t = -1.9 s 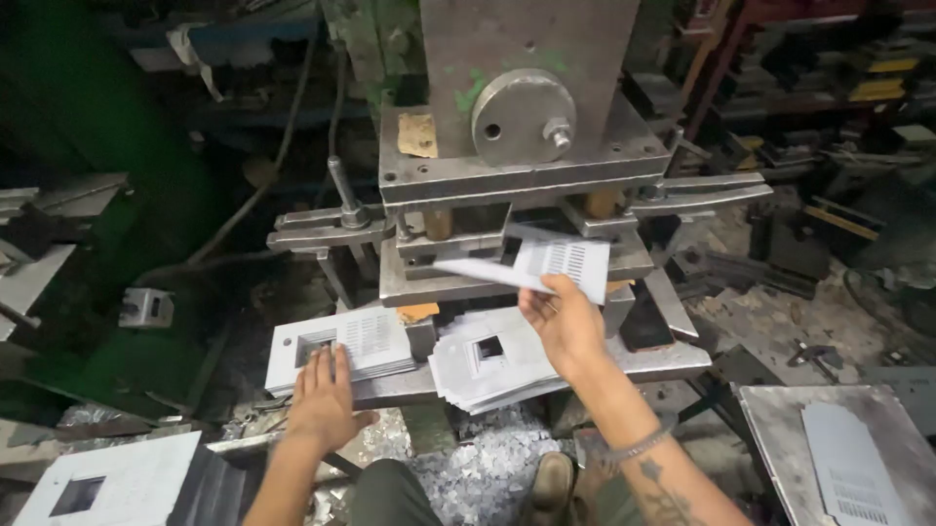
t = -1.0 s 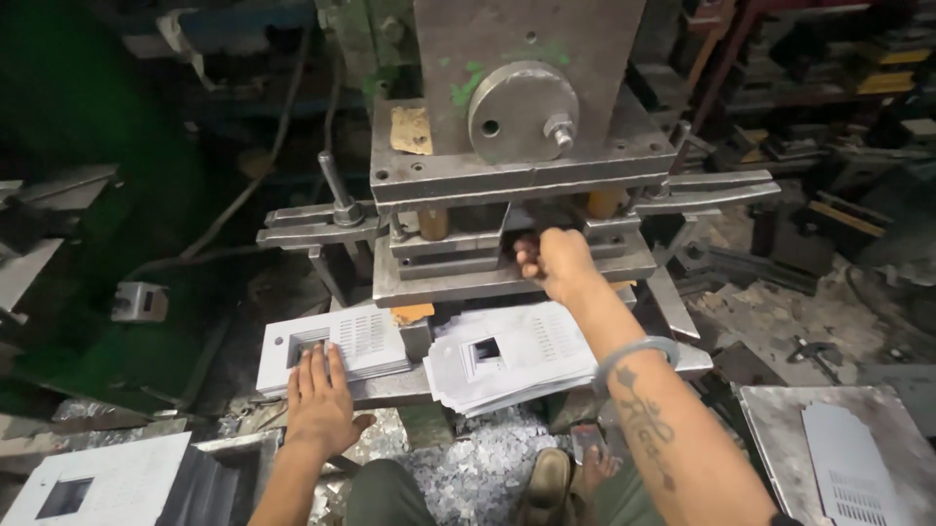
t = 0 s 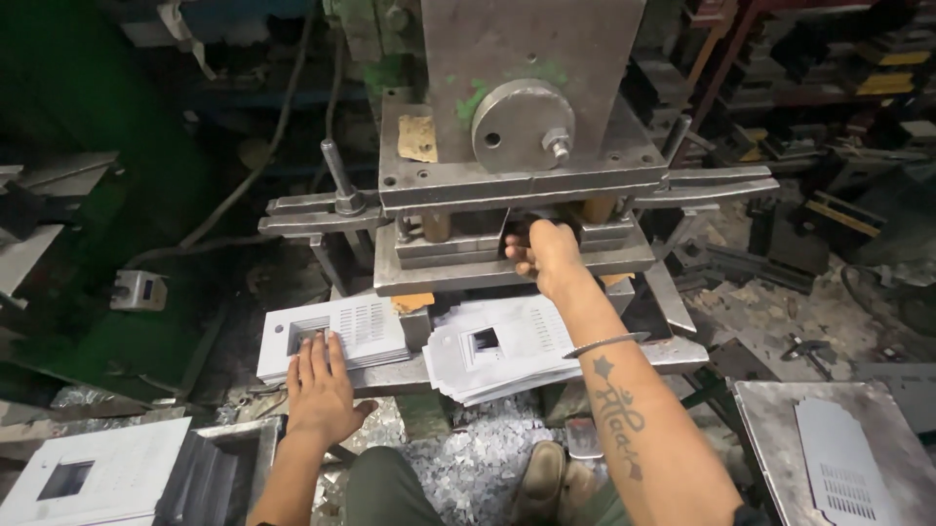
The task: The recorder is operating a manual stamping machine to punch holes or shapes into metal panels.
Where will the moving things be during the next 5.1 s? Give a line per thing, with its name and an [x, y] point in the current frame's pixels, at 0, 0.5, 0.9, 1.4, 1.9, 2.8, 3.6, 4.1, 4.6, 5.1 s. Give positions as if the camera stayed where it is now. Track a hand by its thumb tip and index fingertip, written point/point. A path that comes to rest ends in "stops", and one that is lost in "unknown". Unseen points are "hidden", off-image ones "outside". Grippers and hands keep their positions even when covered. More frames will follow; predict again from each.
slotted metal panel with square window: [535, 228] [519, 302] [530, 337] hidden hidden hidden hidden hidden hidden hidden
stack of notched, windowed metal panels: [505, 345] [505, 345] [505, 345] [545, 337] [547, 367] [562, 431] [592, 284] [612, 270] [589, 285] [586, 285]
left hand: [375, 408]/[325, 335] [369, 406]/[320, 335] [501, 340]/[487, 318] [515, 310]/[487, 302] [507, 352]/[469, 344] [546, 441]/[505, 424] [555, 326]/[522, 280] [574, 325]/[506, 242] [552, 321]/[516, 279] [544, 331]/[515, 308]
right hand: [535, 234]/[522, 230] [559, 330]/[553, 336] [541, 387]/[532, 409] [542, 389]/[520, 403] [529, 371]/[508, 369] [562, 469]/[556, 456] [556, 330]/[561, 306] [577, 318]/[599, 237] [574, 315]/[592, 272] [558, 327]/[584, 294]

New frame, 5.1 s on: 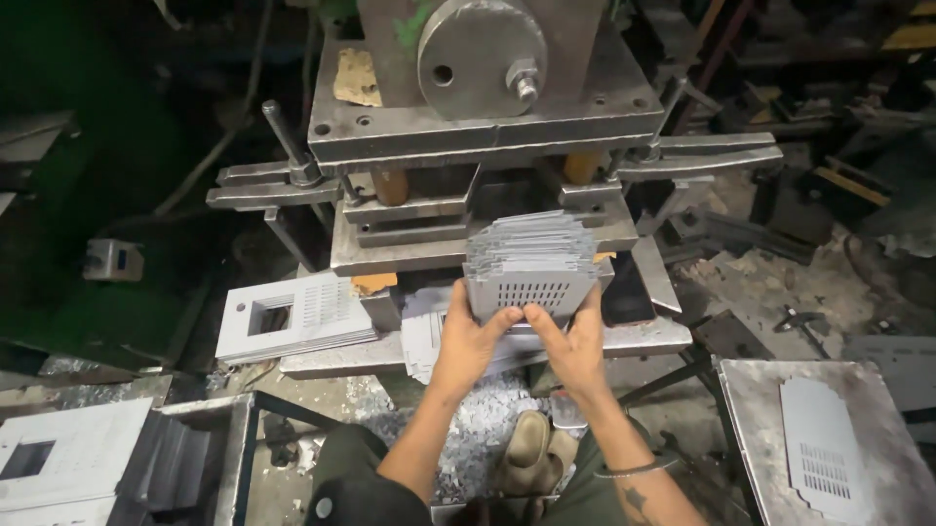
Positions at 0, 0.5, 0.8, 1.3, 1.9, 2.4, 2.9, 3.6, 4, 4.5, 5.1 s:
stack of notched, windowed metal panels: [531, 272] [531, 262] [537, 258] [534, 271] [526, 270] [534, 276] [478, 293] [483, 310] stops
left hand: [517, 310]/[489, 282] [525, 313]/[497, 262] [535, 309]/[506, 260] [535, 300]/[502, 266] [542, 308]/[507, 267] [534, 311]/[519, 278] [460, 328]/[413, 290] [482, 351]/[451, 272] [479, 344]/[453, 268] [476, 331]/[451, 265] [454, 324]/[397, 269]
right hand: [531, 306]/[563, 269] [540, 318]/[540, 285] [540, 323]/[547, 286] [531, 320]/[555, 282] [535, 302]/[552, 175] [551, 297]/[560, 231] [514, 312]/[521, 256] [508, 334]/[497, 265] [501, 336]/[501, 259] [505, 323]/[497, 264] [523, 304]/[545, 258]

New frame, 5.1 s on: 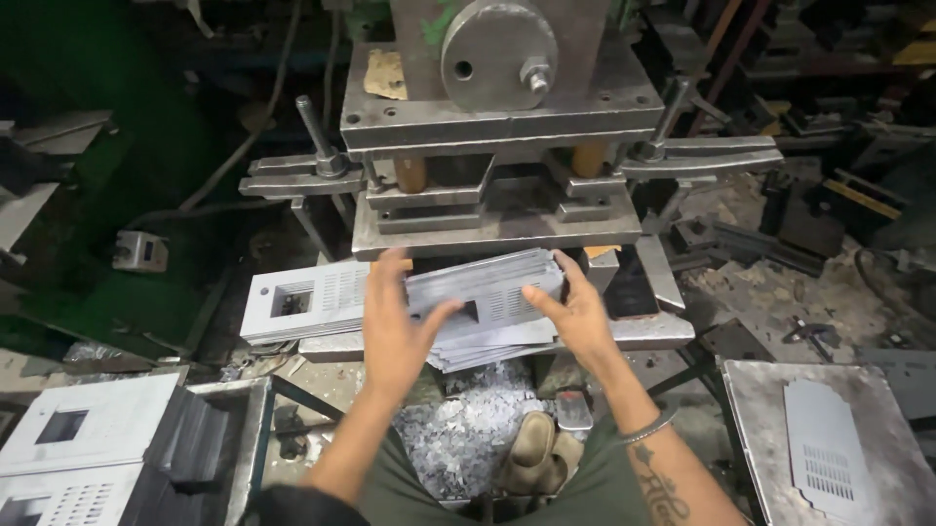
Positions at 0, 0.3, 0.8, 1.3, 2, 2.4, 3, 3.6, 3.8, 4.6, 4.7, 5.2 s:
stack of notched, windowed metal panels: [483, 295] [470, 300] [469, 304] [472, 304] [546, 328] [680, 422] [751, 411] [723, 395] [724, 391] [729, 388] [745, 390] [778, 393]
grey slotted panel without window: [825, 449] [825, 449] [825, 449] [825, 449] [825, 449] [825, 449] [825, 449] [845, 449] [847, 438] [919, 423] [917, 418] [933, 414]
left hand: [461, 307]/[410, 255] [446, 322]/[374, 295] [428, 330]/[379, 301] [426, 339]/[398, 306] [476, 348]/[447, 306] [613, 396]/[594, 388] [671, 396]/[660, 397] [658, 386]/[641, 392] [656, 380]/[637, 385] [657, 379]/[635, 383] [669, 387]/[648, 390] [711, 398]/[662, 376]
right hand: [526, 294]/[547, 253] [517, 305]/[540, 258] [513, 311]/[537, 261] [520, 323]/[526, 282] [591, 362]/[601, 317] [715, 450]/[702, 429] [783, 407]/[793, 409] [762, 467]/[822, 476] [764, 458]/[823, 470] [820, 448]/[878, 465] stops

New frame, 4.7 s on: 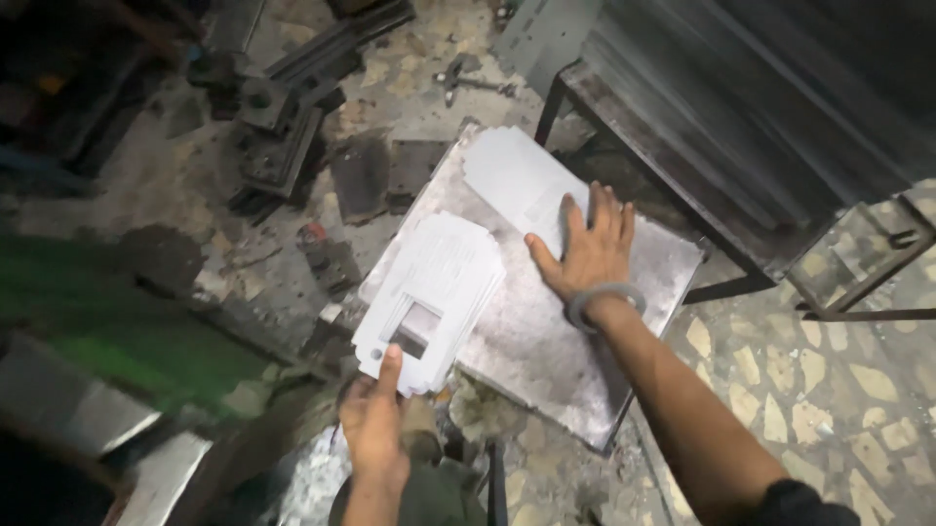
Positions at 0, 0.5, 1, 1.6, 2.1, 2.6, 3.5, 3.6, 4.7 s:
stack of notched, windowed metal panels: [430, 302] [448, 276] [455, 281] [298, 428] stops
grey slotted panel without window: [532, 191] [530, 193] [548, 219] [548, 219] hidden hidden hidden hidden hidden
left hand: [395, 355]/[395, 362] [427, 325]/[388, 340] [419, 299]/[399, 263] outside outside outside outside outside outside
right hand: [531, 241]/[571, 198] [533, 242]/[571, 198] [529, 243]/[572, 198] [627, 223]/[655, 190] outside outside outside outside outside

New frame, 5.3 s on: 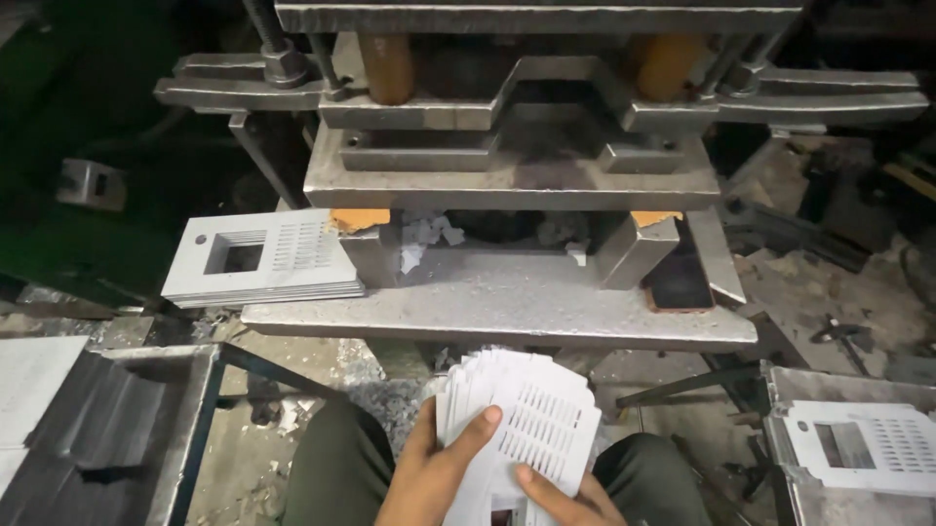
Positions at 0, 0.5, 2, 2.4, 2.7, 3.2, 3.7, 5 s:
stack of notched, windowed metal panels: [515, 446] [496, 267] [505, 298] [502, 305] [502, 303] [505, 292] [508, 294] [534, 301]
left hand: [493, 410]/[466, 398] [470, 291]/[473, 254] [462, 332]/[456, 266] [476, 335]/[412, 251] [471, 323]/[415, 263] [473, 313]/[424, 251] [472, 307]/[429, 245] [480, 312]/[440, 249]
right hand: [523, 460]/[527, 440] [518, 319]/[540, 234] [544, 327]/[558, 271] [548, 324]/[565, 257] [543, 322]/[576, 272] [543, 315]/[585, 267] [543, 314]/[587, 272] [583, 330]/[637, 284]

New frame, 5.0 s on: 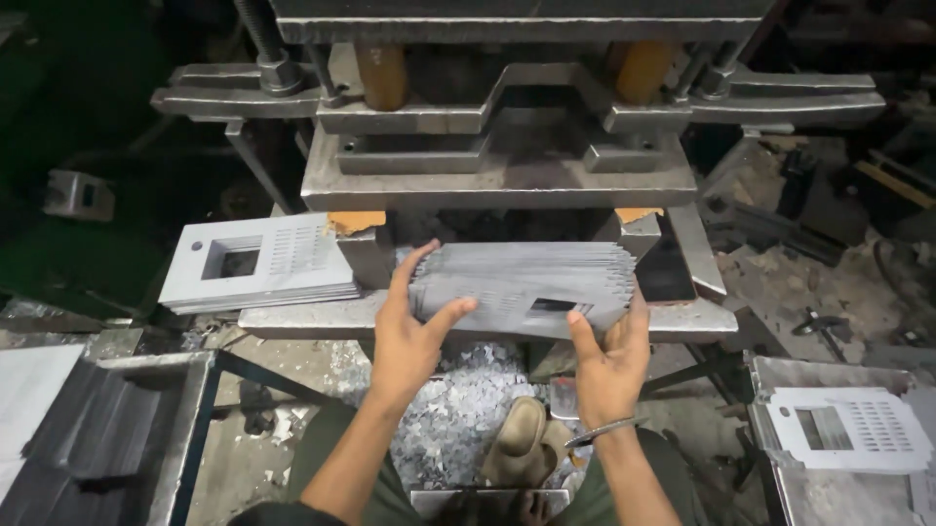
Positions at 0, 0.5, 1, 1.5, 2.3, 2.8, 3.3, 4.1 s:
stack of notched, windowed metal panels: [524, 289] [528, 284] [528, 283] [523, 275] [537, 276] [535, 280] [538, 286] [651, 407]
left hand: [473, 302]/[431, 243] [470, 287]/[439, 239] [471, 288]/[442, 235] [464, 288]/[430, 230] [484, 302]/[435, 237] [494, 299]/[445, 230] [492, 307]/[466, 240] [605, 386]/[585, 385]
right hand: [571, 317]/[621, 271] [574, 314]/[631, 280] [569, 345]/[657, 287] [570, 331]/[635, 273] [576, 317]/[634, 257] [585, 316]/[634, 275] [602, 326]/[624, 284] [737, 417]/[733, 422]

